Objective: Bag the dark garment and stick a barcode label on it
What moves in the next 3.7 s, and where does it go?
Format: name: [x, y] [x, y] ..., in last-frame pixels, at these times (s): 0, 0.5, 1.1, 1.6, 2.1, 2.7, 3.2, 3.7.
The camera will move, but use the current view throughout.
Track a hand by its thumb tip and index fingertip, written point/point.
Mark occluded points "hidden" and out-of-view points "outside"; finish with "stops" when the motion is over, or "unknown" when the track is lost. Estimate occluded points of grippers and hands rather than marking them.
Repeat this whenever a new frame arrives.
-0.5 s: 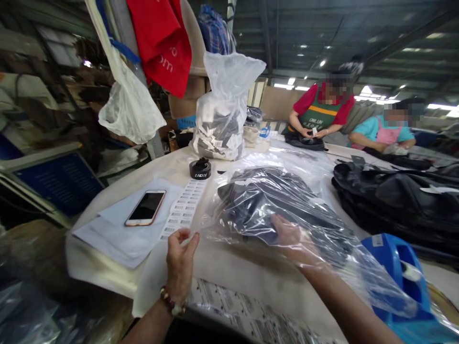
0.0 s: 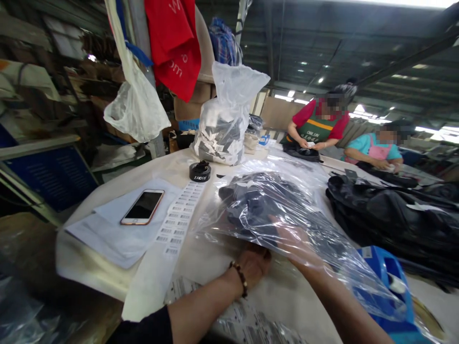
dark folded garment: [269, 215] [271, 224] [269, 225] [270, 224] [267, 223] [266, 228] [273, 226] [267, 229]
clear plastic packing bag: [280, 222] [271, 234] [267, 234] [270, 233] [266, 233] [266, 237] [269, 236] [265, 237]
left hand: [265, 261]/[272, 254] [266, 286]/[266, 292] [267, 307]/[261, 314] [256, 280]/[265, 282] [279, 260]/[305, 263] [276, 272]/[301, 270] [284, 278]/[303, 270] [239, 260]/[250, 229]

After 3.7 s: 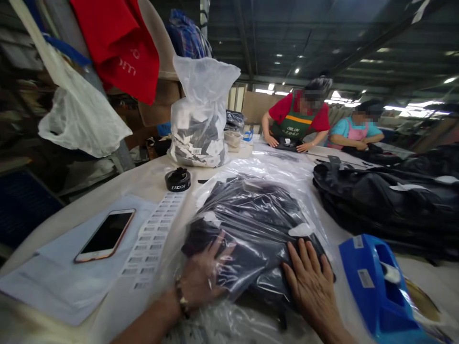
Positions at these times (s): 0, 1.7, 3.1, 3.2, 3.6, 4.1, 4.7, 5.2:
dark folded garment: [252, 239] [263, 243] [259, 240] [258, 241] [260, 240] [262, 240] [260, 238] [256, 238]
clear plastic packing bag: [251, 248] [261, 251] [258, 254] [258, 254] [262, 256] [262, 255] [262, 241] [257, 239]
left hand: [225, 281]/[233, 243] [194, 263]/[195, 238] [224, 290]/[239, 248] [224, 289]/[238, 248] [225, 289]/[239, 248] [226, 288]/[244, 260] [220, 287]/[245, 269] [243, 287]/[240, 287]
right hand: [287, 267]/[289, 245] [269, 274]/[274, 247] [328, 312]/[333, 281] [326, 331]/[332, 296] outside outside [263, 285]/[266, 294] [297, 325]/[299, 314]

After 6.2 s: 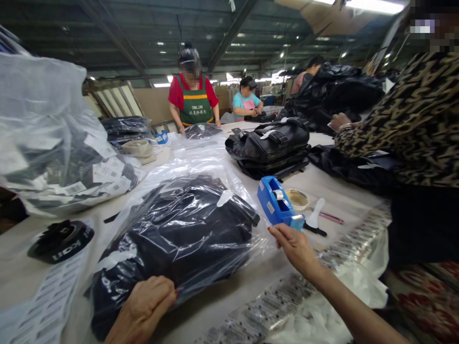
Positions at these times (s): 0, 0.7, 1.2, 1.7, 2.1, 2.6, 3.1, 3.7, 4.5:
dark folded garment: [176, 244] [176, 242] [177, 246] [171, 249] [166, 249] [165, 248] [169, 250] [175, 242] [179, 241]
clear plastic packing bag: [178, 244] [177, 242] [178, 246] [173, 248] [168, 249] [167, 248] [170, 252] [175, 246] [180, 244]
left hand: [175, 293]/[174, 303] [182, 276]/[206, 258] [218, 261]/[222, 263] [217, 259]/[231, 250] [216, 258]/[230, 251] [217, 259]/[230, 251] [218, 262]/[229, 252] [224, 263]/[229, 251] [227, 265]/[228, 254]
right hand: [271, 229]/[274, 242] [262, 226]/[266, 237] [267, 224]/[267, 224] [297, 213]/[299, 208] [287, 204]/[289, 212] [307, 236]/[305, 238] [305, 249]/[310, 253] [242, 241]/[246, 244] [236, 276]/[227, 256]

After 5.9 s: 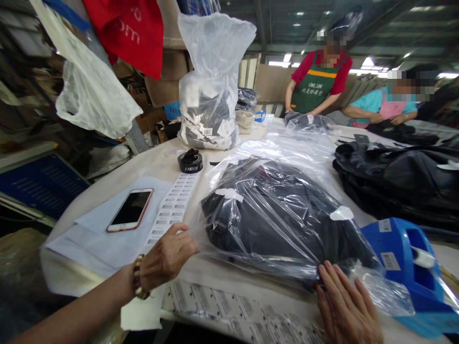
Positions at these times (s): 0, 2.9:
dark folded garment: [280, 220] [267, 217]
clear plastic packing bag: [280, 223] [267, 217]
left hand: [194, 248]/[195, 257] [208, 231]/[199, 238]
right hand: [321, 295]/[323, 266] [233, 294]/[244, 308]

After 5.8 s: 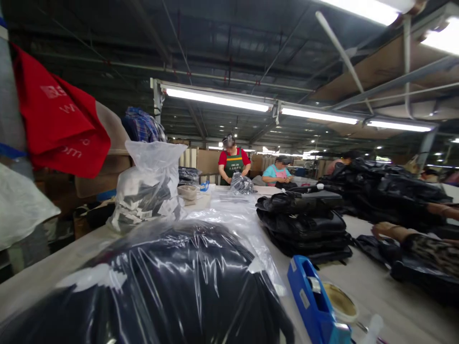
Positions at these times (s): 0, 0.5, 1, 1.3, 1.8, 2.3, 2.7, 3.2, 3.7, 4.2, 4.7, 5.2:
dark folded garment: hidden hidden [195, 302] [189, 288] [191, 276] [192, 290] [185, 305] [171, 299] [181, 294] [193, 281] [203, 278] [192, 280]
clear plastic packing bag: hidden hidden [195, 300] [189, 286] [191, 276] [192, 289] [185, 304] [171, 297] [181, 293] [193, 281] [203, 278] [192, 279]

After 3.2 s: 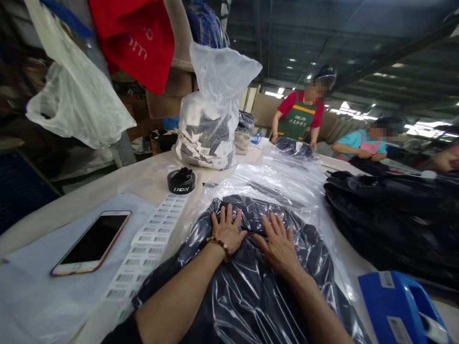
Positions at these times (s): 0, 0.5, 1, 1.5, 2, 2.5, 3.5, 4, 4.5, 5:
dark folded garment: [247, 272] [258, 269] [263, 249] [268, 245] [267, 253] [255, 267] [216, 272] stops
clear plastic packing bag: [247, 270] [257, 267] [263, 249] [267, 245] [267, 252] [255, 264] [213, 273] stops
sheet of barcode labels: [142, 258] [142, 258] [142, 258] [142, 258] [142, 258] [142, 258] [110, 290] [75, 316] [27, 326] [65, 299]
left hand: [246, 231]/[240, 210] [257, 245]/[257, 229] [257, 256]/[257, 229] [257, 255]/[256, 228] [260, 255]/[256, 228] [185, 212]/[181, 209] [114, 291]/[95, 302] [94, 334]/[108, 314] [49, 332]/[90, 296] [83, 319]/[108, 292]
right hand: [259, 235]/[266, 218] [252, 249]/[263, 225] [265, 254]/[265, 229] [272, 245]/[263, 229] [263, 244]/[264, 229] [264, 247]/[262, 233] unknown

